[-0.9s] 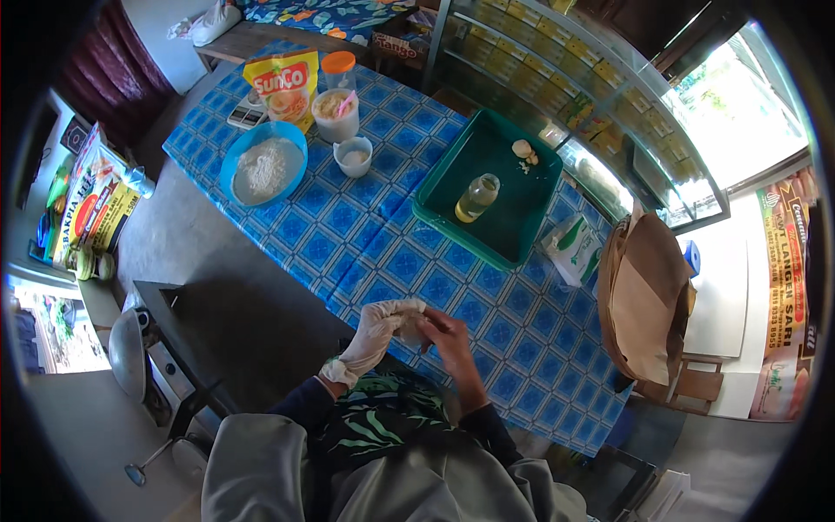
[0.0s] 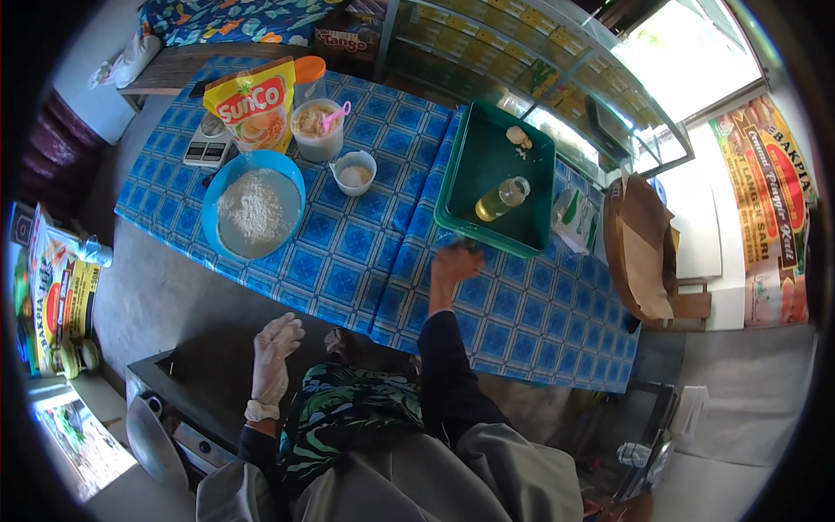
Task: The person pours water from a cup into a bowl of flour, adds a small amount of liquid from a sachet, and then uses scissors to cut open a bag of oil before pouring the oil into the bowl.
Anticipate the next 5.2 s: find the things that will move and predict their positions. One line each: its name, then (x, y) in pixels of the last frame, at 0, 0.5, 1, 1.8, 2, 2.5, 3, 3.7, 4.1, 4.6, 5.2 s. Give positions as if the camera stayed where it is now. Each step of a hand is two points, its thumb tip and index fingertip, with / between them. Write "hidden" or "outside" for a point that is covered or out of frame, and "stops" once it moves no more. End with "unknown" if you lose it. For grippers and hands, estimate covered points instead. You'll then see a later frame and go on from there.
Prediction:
small crumpled white tissue: (467, 247) (490, 247) (473, 246) (417, 281) (390, 315) (389, 234) (386, 251) (381, 274) (366, 296) (288, 268) (225, 241)
left hand: (289, 330)/(293, 317) (255, 310)/(266, 302) (262, 303)/(271, 298) (267, 304)/(275, 300) (271, 302)/(280, 298) (266, 311)/(276, 306) (235, 342)/(245, 338) (260, 335)/(269, 328) (266, 392)/(275, 384) (220, 374)/(230, 366) (141, 316)/(147, 313)
right hand: (460, 238)/(464, 240) (488, 248)/(490, 241) (474, 242)/(472, 239) (421, 295)/(414, 279) (392, 334)/(380, 324) (400, 248)/(391, 229) (415, 180)/(422, 173) (371, 301)/(375, 282) (364, 308)/(362, 301) (283, 285)/(284, 275) (221, 250)/(224, 238)

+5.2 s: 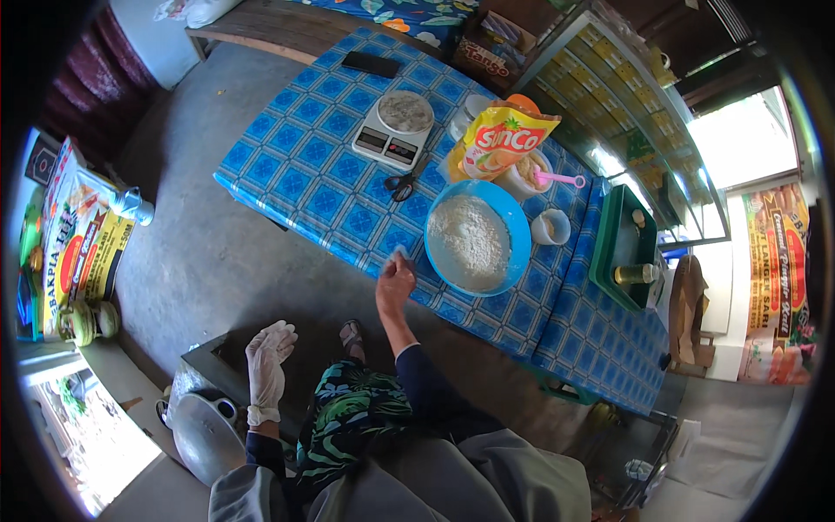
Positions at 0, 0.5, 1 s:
small crumpled white tissue: (398, 253) (374, 176) (377, 292)
left hand: (279, 330)/(284, 325) (266, 342)/(274, 335) (299, 307)/(308, 304)
right hand: (392, 262)/(395, 250) (363, 187)/(362, 183) (383, 300)/(379, 289)

